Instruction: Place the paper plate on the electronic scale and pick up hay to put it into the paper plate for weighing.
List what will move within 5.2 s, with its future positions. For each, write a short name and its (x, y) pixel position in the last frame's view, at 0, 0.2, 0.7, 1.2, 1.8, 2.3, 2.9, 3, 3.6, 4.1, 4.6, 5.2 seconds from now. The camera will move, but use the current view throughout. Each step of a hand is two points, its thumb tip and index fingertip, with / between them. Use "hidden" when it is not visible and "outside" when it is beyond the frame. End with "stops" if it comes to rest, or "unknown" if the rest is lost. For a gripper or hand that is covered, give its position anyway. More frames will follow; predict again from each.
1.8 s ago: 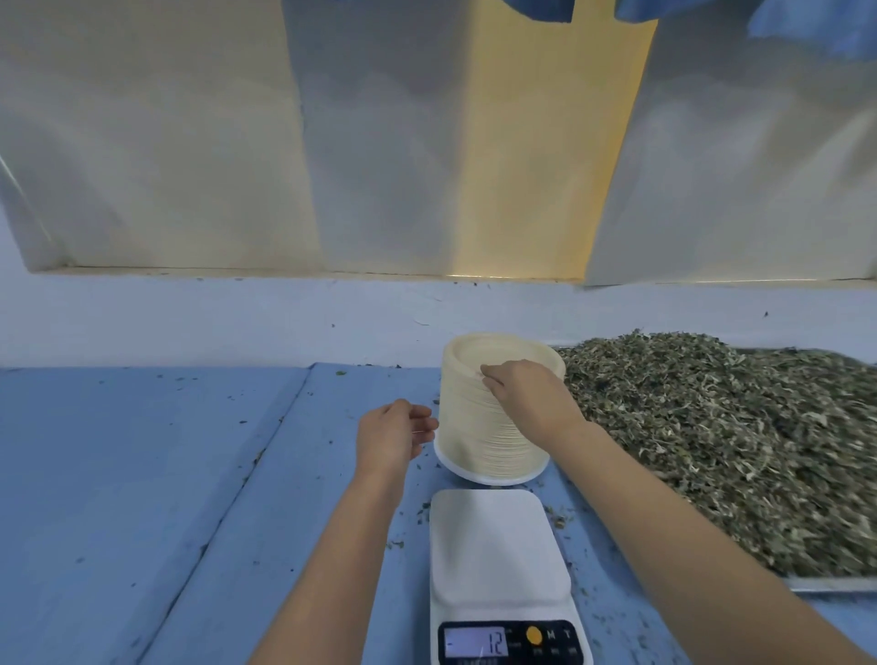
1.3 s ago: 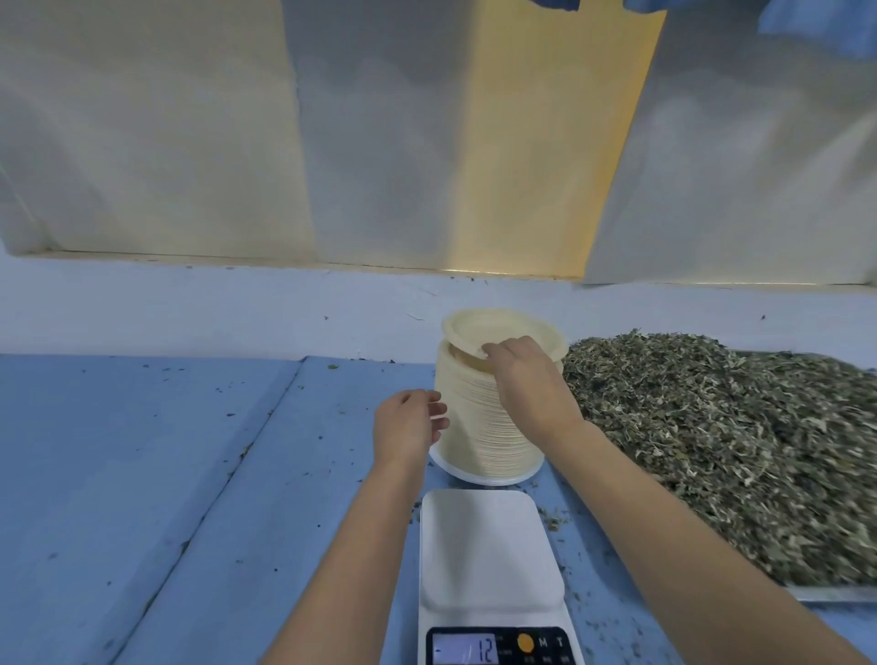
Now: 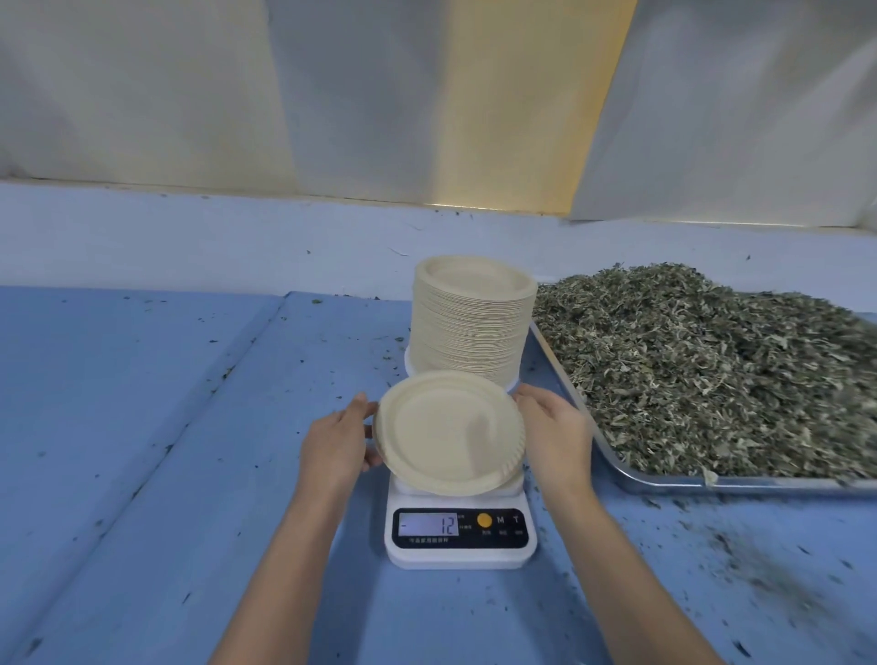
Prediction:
handful of dried hay: hidden hidden hidden hidden hidden (643, 395) (545, 359) (506, 371) (457, 413) (454, 430) stops
left hand: (359, 391)/(385, 404) (357, 399)/(384, 413) (399, 345)/(428, 352) (548, 363)/(581, 387) (579, 382)/(597, 384) (598, 368)/(589, 375) (458, 326)/(483, 324) (414, 314)/(448, 316) (385, 331)/(402, 351) (367, 352)/(385, 333) (383, 353)/(409, 340) (427, 341)/(452, 346)
right hand: (523, 396)/(516, 381) (521, 399)/(514, 386) (566, 382)/(552, 365) (610, 433)/(626, 403) (656, 423)/(642, 399) (637, 383)/(653, 367) (540, 354)/(549, 324) (504, 365)/(509, 337) (466, 406)/(444, 384) (455, 410)/(436, 402) (469, 352)/(451, 351) (449, 382)/(421, 354)

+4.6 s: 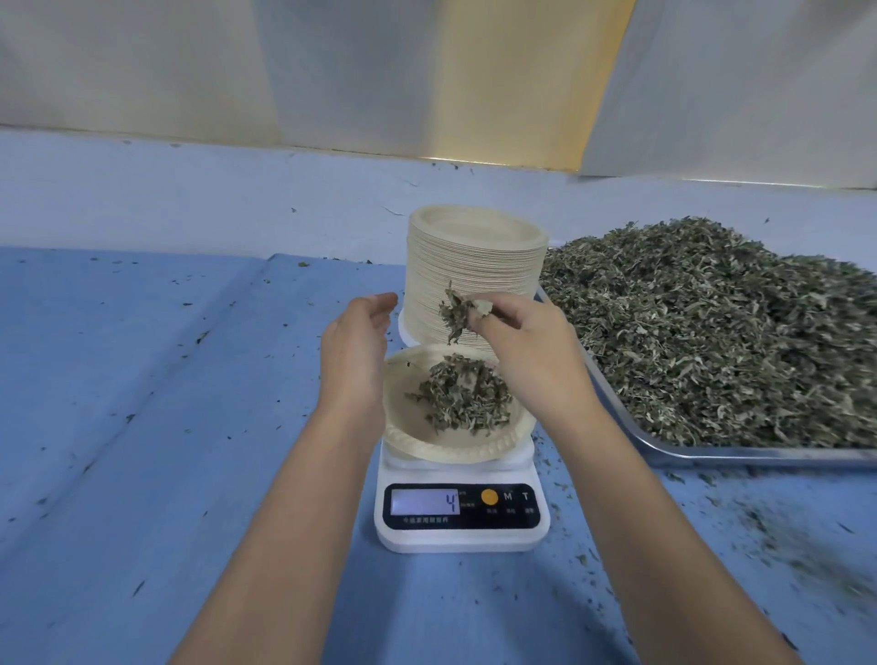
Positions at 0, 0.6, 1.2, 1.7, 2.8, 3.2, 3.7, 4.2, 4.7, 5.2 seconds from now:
small clump of dried hay: hidden hidden hidden hidden hidden hidden (636, 379) (593, 338) (462, 321) (454, 330)
left hand: (372, 308)/(402, 293) (423, 293)/(452, 301) (376, 313)/(389, 301) (383, 314)/(408, 304) (534, 319)/(552, 305) (603, 357)/(624, 347) (595, 362)/(610, 362) (567, 318)/(604, 324) (451, 266)/(484, 279) (442, 303)/(456, 292)
right hand: (473, 305)/(452, 302) (448, 340)/(416, 308) (450, 317)/(433, 299) (453, 353)/(446, 344) (633, 378)/(615, 374) (634, 407)/(611, 404) (641, 352)/(635, 346) (597, 301)/(600, 284) (454, 291)/(452, 275) (462, 291)/(465, 277)

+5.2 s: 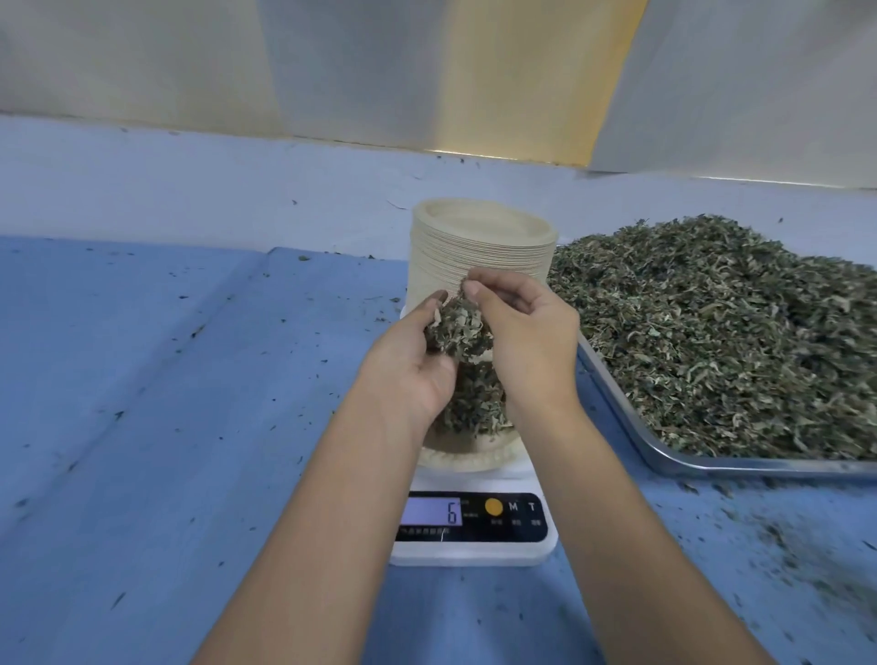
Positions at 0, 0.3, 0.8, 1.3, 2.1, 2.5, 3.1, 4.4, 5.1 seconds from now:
small clump of dried hay: (459, 329) (435, 323) (398, 315) (401, 316) (411, 321) (411, 319) (419, 321) (414, 317) (457, 308)
left hand: (446, 301)/(462, 289) (415, 306)/(432, 297) (383, 292)/(401, 282) (389, 294)/(407, 284) (399, 301)/(420, 288) (400, 299)/(421, 290) (411, 299)/(431, 289) (410, 296)/(423, 284) (452, 286)/(469, 275)
right hand: (468, 288)/(472, 273) (486, 282)/(487, 269) (477, 296)/(476, 289) (469, 299)/(474, 293) (479, 290)/(484, 283) (472, 302)/(480, 302) (441, 293)/(444, 285) (489, 301)/(493, 304) (505, 285)/(506, 284)

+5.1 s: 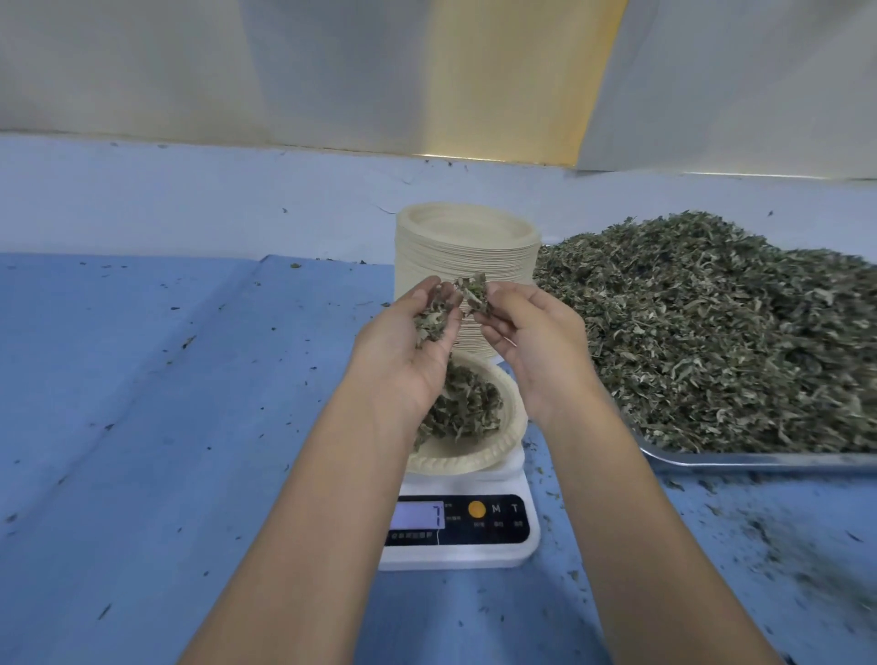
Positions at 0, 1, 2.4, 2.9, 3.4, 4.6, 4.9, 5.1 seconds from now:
beige paper plate: (445, 411) (445, 411) (445, 411) (427, 402) (334, 347) (311, 269) (319, 257) (322, 257)
handful of dried hay: (459, 402) (459, 402) (459, 402) (438, 390) (346, 339) (315, 268) (321, 256) (323, 256)
small clump of dried hay: (437, 313) (652, 357) hidden hidden hidden hidden hidden hidden
left hand: (432, 291)/(448, 280) (639, 308)/(668, 334) (305, 352)/(316, 323) (338, 361)/(342, 353) (271, 348)/(269, 313) (290, 293)/(284, 290) (299, 282)/(296, 281) (298, 280)/(301, 275)
right hand: (485, 289)/(485, 287) (679, 345)/(655, 329) (513, 346)/(497, 327) (502, 355)/(488, 325) (403, 320)/(400, 291) (344, 286)/(349, 287) (351, 272)/(350, 266) (357, 276)/(351, 271)

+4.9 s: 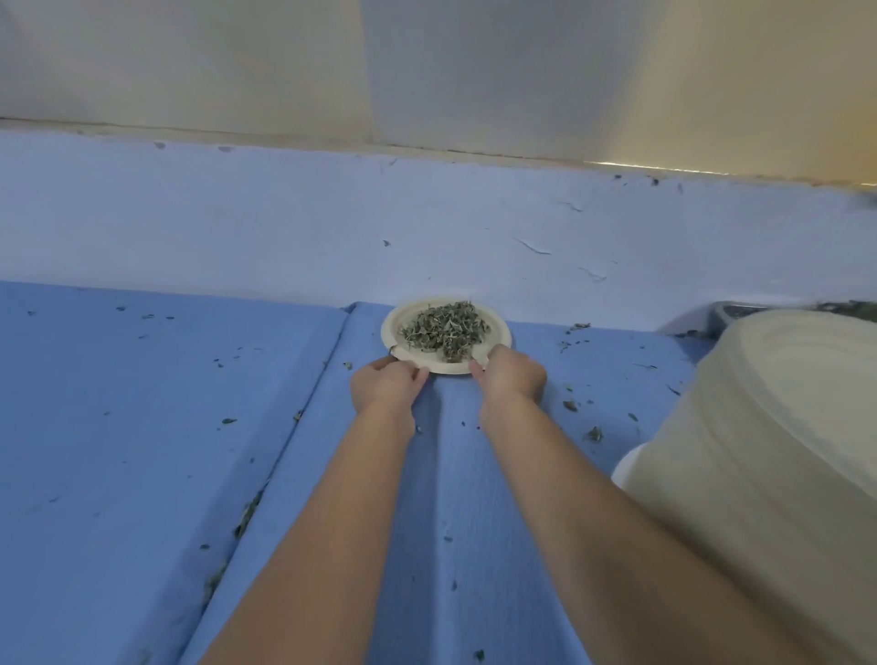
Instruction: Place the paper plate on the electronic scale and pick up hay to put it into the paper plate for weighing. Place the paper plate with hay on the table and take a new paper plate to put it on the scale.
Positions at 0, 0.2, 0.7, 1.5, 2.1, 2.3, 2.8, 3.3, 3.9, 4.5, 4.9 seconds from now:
beige paper plate: (829, 391) (829, 391) (829, 391) outside outside outside outside outside outside outside outside
left hand: (410, 369)/(402, 358) (409, 365)/(414, 357) (420, 398)/(433, 397) unknown
right hand: (489, 357)/(496, 356) (496, 359)/(491, 357) (469, 378)/(474, 381) outside outside unknown

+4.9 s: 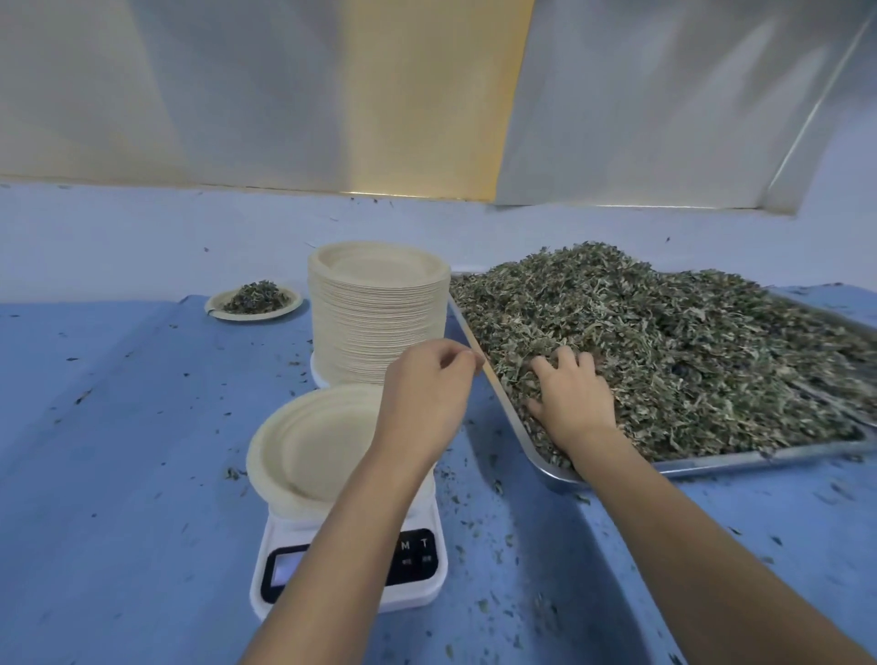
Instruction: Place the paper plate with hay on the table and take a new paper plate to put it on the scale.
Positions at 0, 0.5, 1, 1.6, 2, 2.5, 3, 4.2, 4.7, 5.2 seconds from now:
large handful of dried hay: hidden hidden hidden (558, 338) (567, 327) (409, 325) (368, 355) (322, 380) (301, 379) (292, 376)
left hand: (470, 347)/(496, 359) (477, 350)/(503, 363) (483, 353)/(511, 367) (509, 363)/(523, 370) (493, 340)/(525, 346) (341, 348)/(359, 357) (304, 339)/(344, 339) (289, 333)/(305, 342) (237, 319)/(252, 327) (218, 314)/(239, 318)
right hand: (526, 393)/(537, 360) (505, 380)/(500, 342) (506, 386)/(508, 354) (570, 312)/(569, 307) (611, 301)/(592, 286) (442, 287)/(418, 290) (401, 305)/(387, 317) (319, 337)/(319, 335) (361, 328)/(360, 330) (328, 354)/(327, 378)

